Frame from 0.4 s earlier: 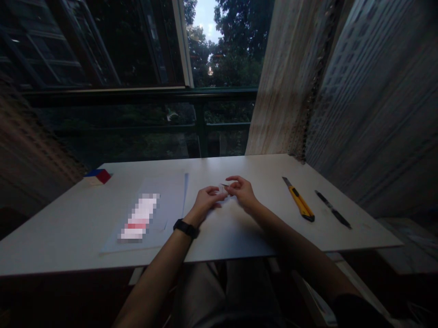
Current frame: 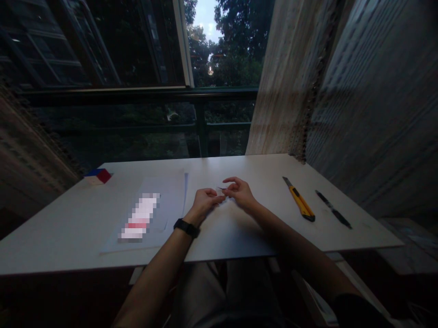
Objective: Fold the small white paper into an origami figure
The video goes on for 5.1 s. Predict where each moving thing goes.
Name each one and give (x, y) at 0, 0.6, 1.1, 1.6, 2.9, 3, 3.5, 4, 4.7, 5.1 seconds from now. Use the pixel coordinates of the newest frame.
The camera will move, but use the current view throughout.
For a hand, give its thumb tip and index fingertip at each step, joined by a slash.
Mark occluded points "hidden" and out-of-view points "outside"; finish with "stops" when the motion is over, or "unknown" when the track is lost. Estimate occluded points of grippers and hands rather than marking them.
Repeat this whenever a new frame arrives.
left hand: (228, 198)/(217, 199) (228, 199)/(218, 198) (229, 200)/(219, 199) (228, 198)/(219, 198) (229, 197)/(223, 193) (228, 197)/(222, 193) (229, 197)/(223, 190) (225, 199)/(221, 187) (227, 194)/(223, 190) (226, 194)/(222, 195)
right hand: (223, 192)/(224, 183) (223, 196)/(224, 184) (225, 195)/(225, 184) (226, 193)/(225, 180) (226, 190)/(225, 193) (225, 191)/(225, 194) (225, 190)/(227, 192) (226, 195)/(227, 188) (228, 189)/(229, 181) (225, 195)/(225, 184)

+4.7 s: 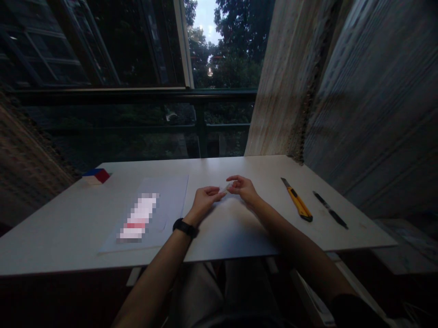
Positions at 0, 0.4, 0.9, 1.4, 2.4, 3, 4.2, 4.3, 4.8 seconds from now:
small white folded paper: (225, 190) (224, 192) (224, 189) (221, 192) (217, 197) (218, 193) (222, 192) stops
left hand: (226, 195)/(222, 190) (225, 194)/(221, 196) (224, 191)/(222, 190) (221, 189)/(218, 188) (217, 188)/(214, 189) (217, 186)/(215, 186) (218, 189)/(220, 190) stops
right hand: (227, 189)/(228, 182) (224, 196)/(224, 185) (225, 192)/(225, 183) (224, 191)/(223, 187) (218, 203)/(220, 198) (219, 200)/(223, 196) (222, 198)/(228, 190) stops

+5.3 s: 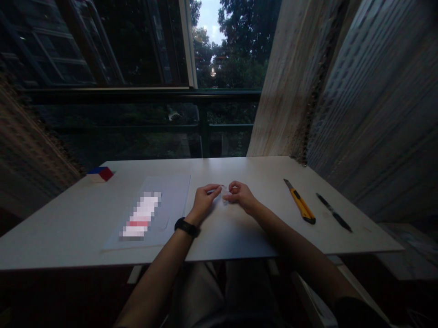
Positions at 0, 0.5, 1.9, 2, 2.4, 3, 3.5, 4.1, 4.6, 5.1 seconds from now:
left hand: (223, 189)/(224, 188) (223, 189)/(224, 189) (221, 189)/(219, 197) (221, 189)/(219, 197) (220, 188)/(218, 197) (226, 192)/(219, 182) (227, 193)/(220, 183) (221, 188)/(218, 180) (219, 186)/(220, 183) (222, 188)/(222, 186)
right hand: (224, 198)/(230, 191) (224, 198)/(230, 191) (223, 202)/(229, 194) (223, 203)/(229, 195) (222, 202)/(229, 195) (224, 190)/(223, 187) (225, 191)/(223, 188) (224, 188)/(221, 186) (220, 194)/(220, 193) (222, 196)/(220, 194)

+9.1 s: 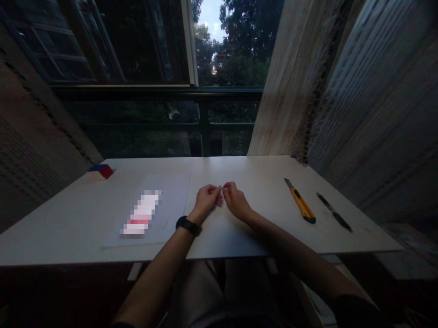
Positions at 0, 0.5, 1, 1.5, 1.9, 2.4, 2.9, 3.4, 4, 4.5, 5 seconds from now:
left hand: (222, 187)/(220, 192) (221, 185)/(218, 191) (222, 187)/(220, 191) (222, 188)/(220, 188) (222, 189)/(217, 181) (225, 194)/(217, 184) (227, 198)/(221, 184) (225, 194)/(219, 183) (224, 194)/(218, 182) (224, 193)/(217, 187) (225, 195)/(222, 185)

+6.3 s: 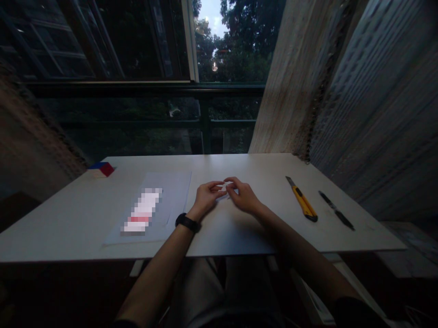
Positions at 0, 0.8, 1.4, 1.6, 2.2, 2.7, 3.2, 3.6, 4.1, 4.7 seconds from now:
small white folded paper: (225, 189) (231, 197) (232, 198) (229, 193) (223, 190) stops
right hand: (228, 189)/(224, 182) (229, 188)/(228, 192) (228, 193)/(228, 193) (228, 183)/(228, 186) (225, 188)/(224, 190) stops

